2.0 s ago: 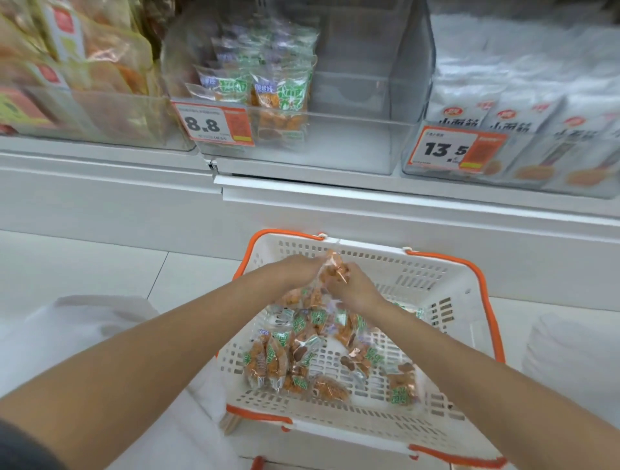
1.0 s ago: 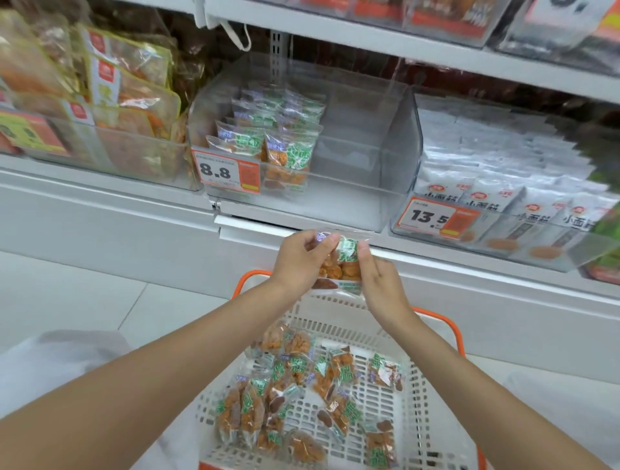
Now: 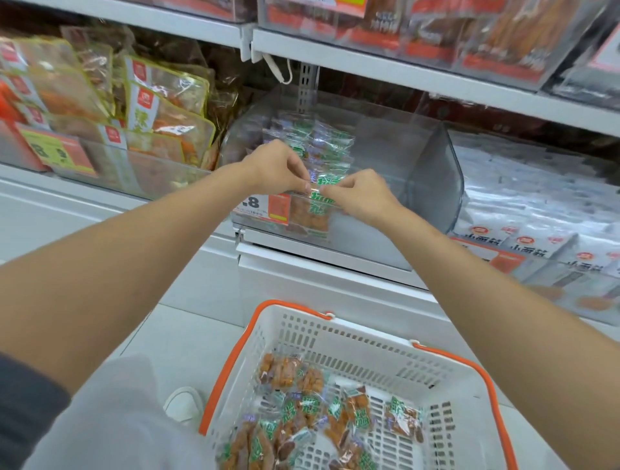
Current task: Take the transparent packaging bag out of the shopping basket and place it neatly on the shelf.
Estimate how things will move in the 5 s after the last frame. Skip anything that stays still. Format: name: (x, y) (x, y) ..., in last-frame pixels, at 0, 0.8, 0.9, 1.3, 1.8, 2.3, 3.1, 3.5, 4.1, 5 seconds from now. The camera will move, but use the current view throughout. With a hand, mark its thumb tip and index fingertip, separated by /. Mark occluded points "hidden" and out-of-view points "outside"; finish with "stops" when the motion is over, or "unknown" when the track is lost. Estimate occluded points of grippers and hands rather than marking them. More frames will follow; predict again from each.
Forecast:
clear snack packet with green label: (353, 456) (353, 456) (353, 456) (353, 450) (343, 426) (372, 323) (322, 183) (319, 208) (312, 214) (311, 214)
left hand: (312, 188)/(310, 186) (316, 384)/(305, 394) (313, 387)/(300, 399) (309, 401)/(301, 411) (333, 408)/(321, 394) (377, 372)/(369, 319) (324, 170)/(321, 166) (317, 194)/(310, 195) (305, 185)/(279, 198) (315, 169)/(311, 140)
right hand: (320, 188)/(340, 209) (369, 424)/(379, 437) (364, 443)/(367, 440) outside/(365, 435) (354, 434)/(358, 400) (377, 349)/(375, 326) (333, 183)/(330, 175) (331, 195)/(331, 206) (321, 201)/(332, 203) (345, 147)/(326, 181)

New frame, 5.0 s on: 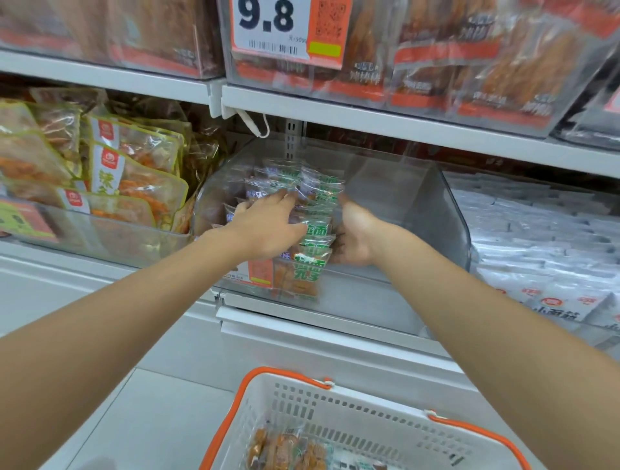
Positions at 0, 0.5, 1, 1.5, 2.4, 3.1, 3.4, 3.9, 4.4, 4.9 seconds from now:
clear snack packet with green label: hidden hidden hidden hidden outside outside (386, 417) (403, 307) (378, 206) (358, 200)
left hand: (302, 221)/(297, 189) (297, 201)/(292, 211) (313, 189)/(311, 178) (307, 192)/(298, 200) (316, 467)/outside (351, 428)/(324, 465) (378, 360)/(367, 422) (381, 247)/(368, 304) (328, 180)/(328, 176) (333, 184)/(334, 170)
right hand: (334, 195)/(316, 230) (327, 198)/(330, 213) (349, 170)/(313, 201) (359, 205)/(352, 214) outside outside (408, 369)/(387, 421) (403, 272)/(381, 286) (367, 211)/(376, 205) (350, 207)/(371, 194)

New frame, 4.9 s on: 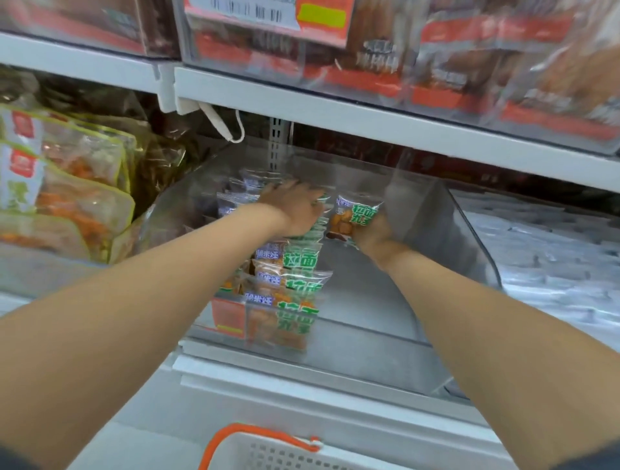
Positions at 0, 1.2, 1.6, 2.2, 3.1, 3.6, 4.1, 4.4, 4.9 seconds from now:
clear snack packet with green label: outside outside outside outside outside outside outside (420, 353) (364, 225)
left hand: (324, 201)/(325, 184) outside outside outside (389, 449)/outside (402, 455)/outside outside/(398, 440) (387, 328)/(382, 327) (333, 191)/(337, 184)
right hand: (342, 226)/(365, 211) outside outside outside outside outside (470, 444)/(443, 455) (418, 371)/(415, 373) (368, 225)/(372, 231)

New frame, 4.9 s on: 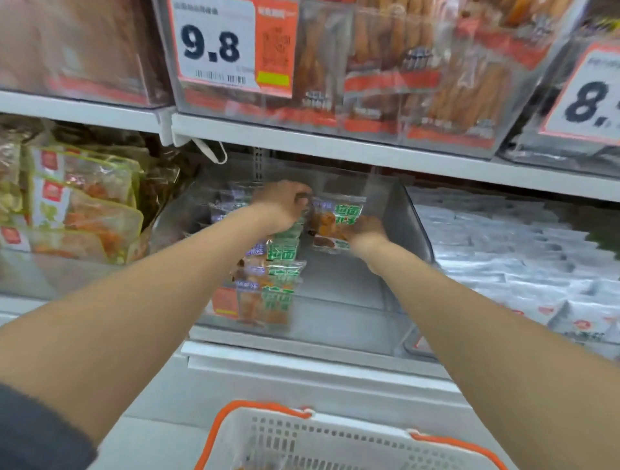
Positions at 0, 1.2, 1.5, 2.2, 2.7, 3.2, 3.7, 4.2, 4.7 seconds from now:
clear snack packet with green label: (336, 223) (326, 219) stops
left hand: (306, 196)/(311, 189) (307, 208)/(314, 203) (307, 209)/(314, 202) (313, 284)/(307, 283) outside outside outside outside outside
right hand: (339, 222)/(344, 227) (318, 240)/(344, 226) (329, 239)/(339, 233) (342, 308)/(338, 292) outside outside outside outside (397, 441)/(389, 446)

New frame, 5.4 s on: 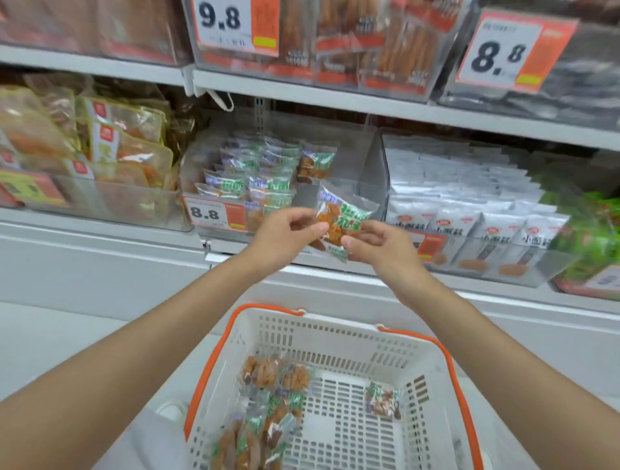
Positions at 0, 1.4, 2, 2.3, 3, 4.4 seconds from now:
clear snack packet with green label: (340, 220) (316, 175) (317, 167) stops
clear snack packet with green label: (384, 400) (384, 400) (384, 400) (384, 400) (376, 399) (338, 310)
left hand: (323, 227)/(319, 231) (297, 151)/(305, 148) (312, 204)/(303, 213) (320, 326)/(310, 342) (305, 371)/(303, 378) (330, 280)/(324, 299)
right hand: (343, 242)/(349, 230) (322, 194)/(336, 178) (323, 218)/(322, 211) (342, 346)/(341, 340) (377, 410)/(379, 391) (355, 283)/(351, 324)

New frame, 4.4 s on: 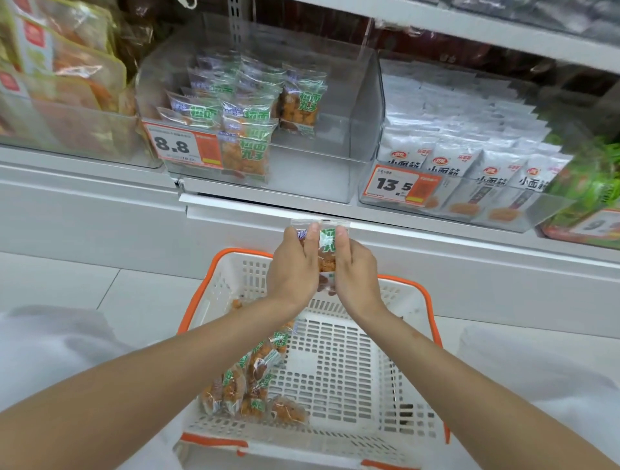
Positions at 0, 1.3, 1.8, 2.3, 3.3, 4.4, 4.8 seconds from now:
clear snack packet with green label: (323, 254) (304, 119) (296, 116) stops
left hand: (315, 222)/(308, 243) (276, 83)/(285, 91) (277, 79)/(283, 82) (275, 87)/(277, 74) (263, 355)/(241, 355) (328, 220)/(313, 237) (317, 199)/(298, 223)
right hand: (341, 226)/(335, 268) (294, 130)/(313, 125) (292, 129)/(309, 128) (306, 128)/(316, 126) (306, 359)/(303, 357) (306, 259)/(315, 266) (306, 242)/(300, 254)

